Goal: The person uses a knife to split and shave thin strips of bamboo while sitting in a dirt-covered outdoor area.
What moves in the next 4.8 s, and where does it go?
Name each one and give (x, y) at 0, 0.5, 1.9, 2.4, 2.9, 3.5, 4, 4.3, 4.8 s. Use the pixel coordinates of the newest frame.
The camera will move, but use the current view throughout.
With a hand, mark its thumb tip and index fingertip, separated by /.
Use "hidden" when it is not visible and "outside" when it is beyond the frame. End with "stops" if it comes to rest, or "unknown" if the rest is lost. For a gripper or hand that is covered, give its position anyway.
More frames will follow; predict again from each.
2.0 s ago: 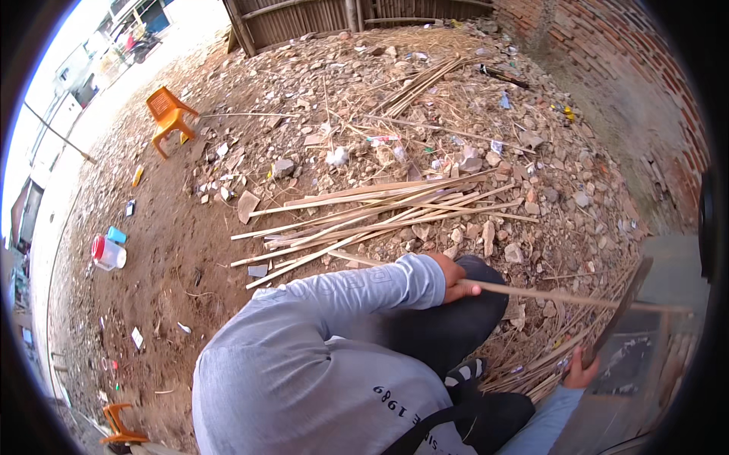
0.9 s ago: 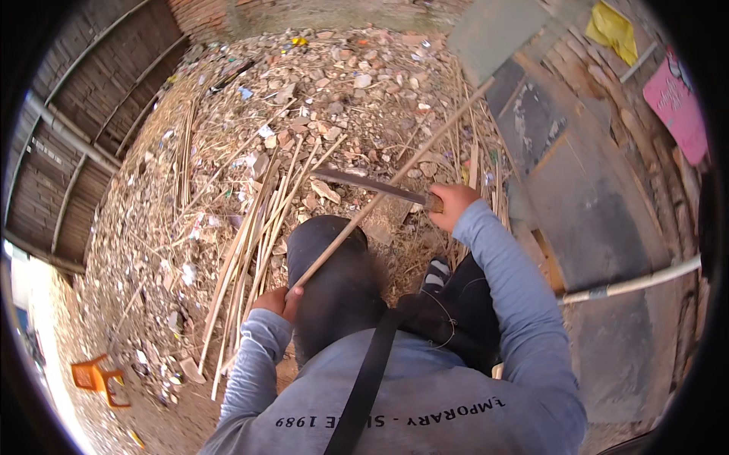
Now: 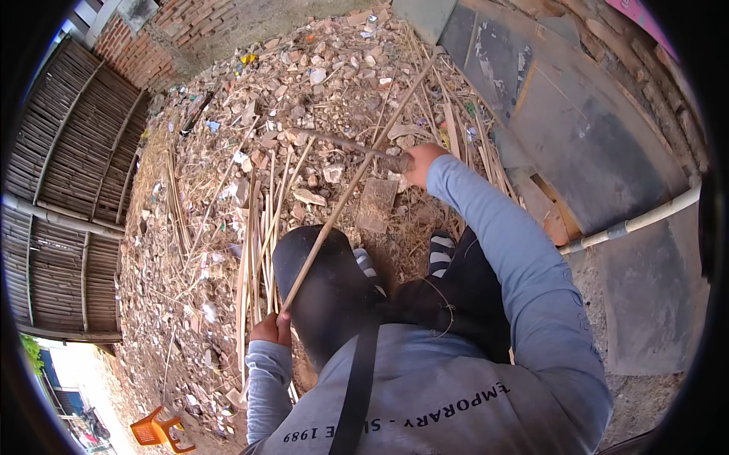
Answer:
long bamboo strip: (347, 193) (349, 189) (335, 223) (344, 216) (348, 201) (340, 205) (348, 208) stops
machete knife: (353, 146) (353, 150) (348, 160) (391, 132) (397, 106) (354, 131) (336, 183) (323, 197) (320, 204)
left hand: (287, 312)/(280, 327) (282, 314)/(275, 326) (279, 324)/(267, 333) (285, 318)/(275, 328) (276, 319)/(270, 331) (289, 334)/(276, 336) (301, 340)/(283, 341) (294, 330)/(285, 335) (294, 330)/(286, 336)
right hand: (406, 178)/(406, 168) (405, 169)/(405, 158) (407, 175)/(408, 167) (422, 155)/(429, 138) (432, 148)/(442, 130) (402, 164)/(407, 152) (394, 193)/(393, 181) (387, 203)/(379, 189) (383, 203)/(384, 191)

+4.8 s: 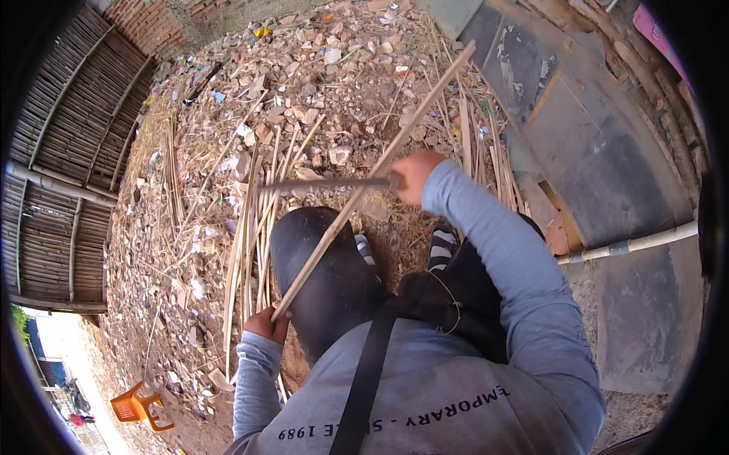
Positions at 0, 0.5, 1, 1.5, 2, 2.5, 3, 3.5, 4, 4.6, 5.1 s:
long bamboo strip: (360, 192) (356, 186) (353, 177) (357, 172) (364, 174) (360, 168) (358, 170) (359, 174) (355, 183) (360, 182) (360, 185)
machete knife: (333, 183) (338, 165) (333, 178) (339, 193) (344, 185) (367, 137) (378, 110) (350, 148) (348, 165) (358, 161) (373, 131)
right hand: (399, 190)/(400, 178) (403, 180)/(403, 171) (401, 182)/(406, 169) (408, 185)/(406, 173) (412, 180)/(415, 172) (422, 164)/(426, 157) (425, 146)/(428, 138) (415, 166)/(420, 155) (408, 183)/(419, 165) (417, 176)/(420, 165) (424, 159)/(426, 147)

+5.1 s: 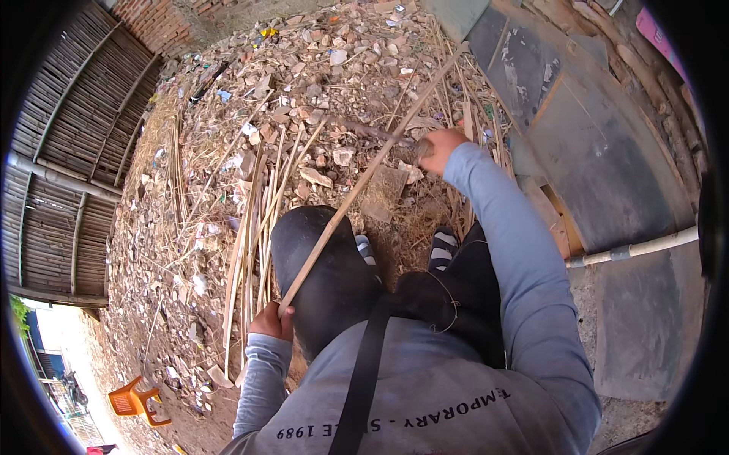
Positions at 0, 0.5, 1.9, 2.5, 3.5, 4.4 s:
machete knife: (374, 132) (371, 137) (371, 127) (358, 146) (402, 123) (372, 135)
left hand: (292, 306)/(279, 312) (291, 300)/(280, 310) (286, 299)/(276, 308) (285, 302)/(273, 310) (278, 299)/(265, 306) (281, 294)/(275, 305)
right hand: (423, 160)/(426, 148) (422, 170)/(423, 160) (426, 161)/(429, 148) (429, 164)/(433, 147) (438, 153)/(441, 143) (419, 163)/(421, 148)

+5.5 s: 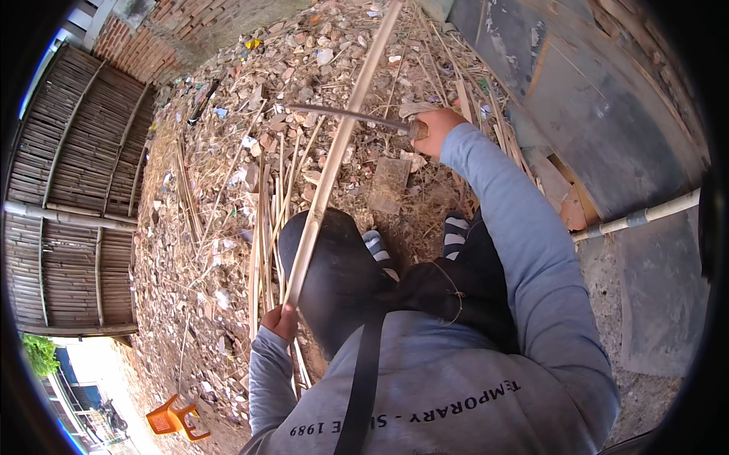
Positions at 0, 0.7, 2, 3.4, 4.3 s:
long bamboo strip: (334, 162) (354, 179) (349, 191) stops
machete knife: (355, 116) (336, 161) (340, 157) (350, 148) (390, 117)
left hand: (291, 305)/(297, 317) (309, 308)/(298, 311) (300, 321)/(295, 316) (299, 316)/(294, 310) (298, 311)/(289, 303)
right hand: (416, 143)/(420, 130) (400, 170)/(404, 158) (404, 174)/(401, 154) (404, 165)/(405, 155) (419, 150)/(421, 139)

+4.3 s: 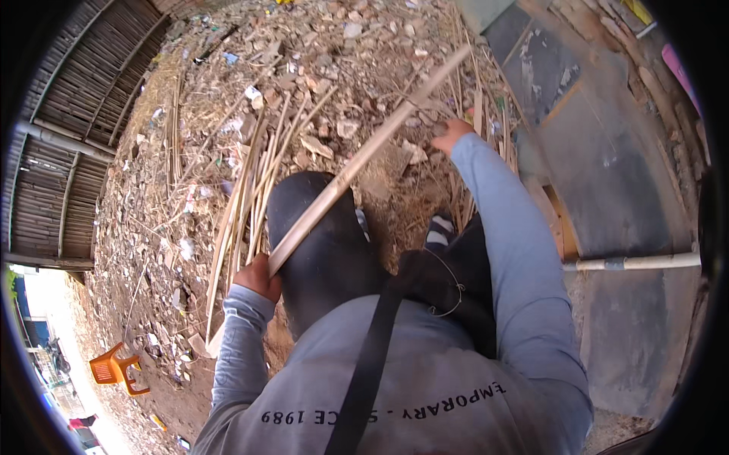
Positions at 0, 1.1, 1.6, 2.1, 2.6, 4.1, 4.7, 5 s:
long bamboo strip: (354, 166) (353, 161) (348, 156) (348, 160) (349, 159) (347, 162) stops
machete knife: (412, 104) (414, 108) (353, 116) (370, 130) (352, 139) (338, 146) (322, 159) (337, 136)
left hand: (271, 277)/(264, 267) (279, 292)/(275, 287) (285, 290)/(287, 281) (288, 286)/(286, 279) (289, 286)/(279, 285) (284, 281)/(269, 277) stops
right hand: (432, 143)/(435, 133) (420, 137)/(432, 125) (403, 157)/(412, 147) (412, 162)/(415, 145) (417, 166)/(422, 148) (398, 162)/(398, 148) (396, 165)/(396, 149) (401, 160)/(402, 145)

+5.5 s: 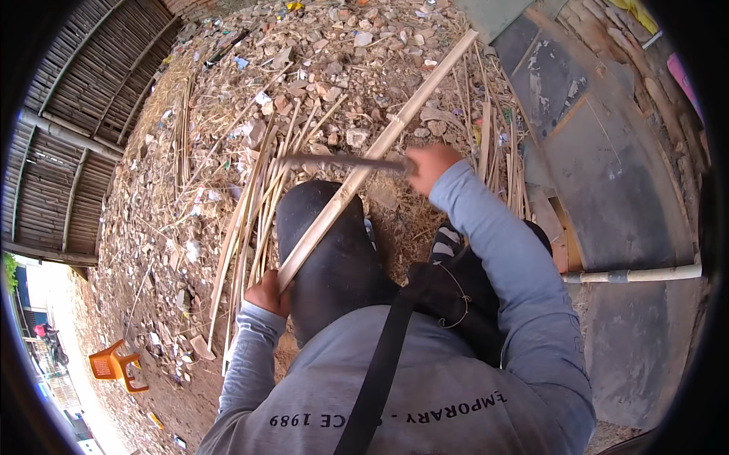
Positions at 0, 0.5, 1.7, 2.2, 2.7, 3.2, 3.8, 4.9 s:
machete knife: (346, 162) (384, 125) (386, 137) (376, 141) (366, 155) (382, 118) (361, 147) (344, 158)
left hand: (291, 283)/(277, 274) (289, 281)/(276, 273) (290, 288)/(274, 284) (288, 290)/(272, 289) (286, 287)/(272, 284) stops
right hand: (419, 165)/(422, 158) (429, 158)/(432, 150) (429, 170)/(430, 160) (424, 170)/(427, 159) (426, 174)/(427, 165) (428, 159)/(433, 146) (420, 168)/(422, 156) (412, 177)/(413, 163)

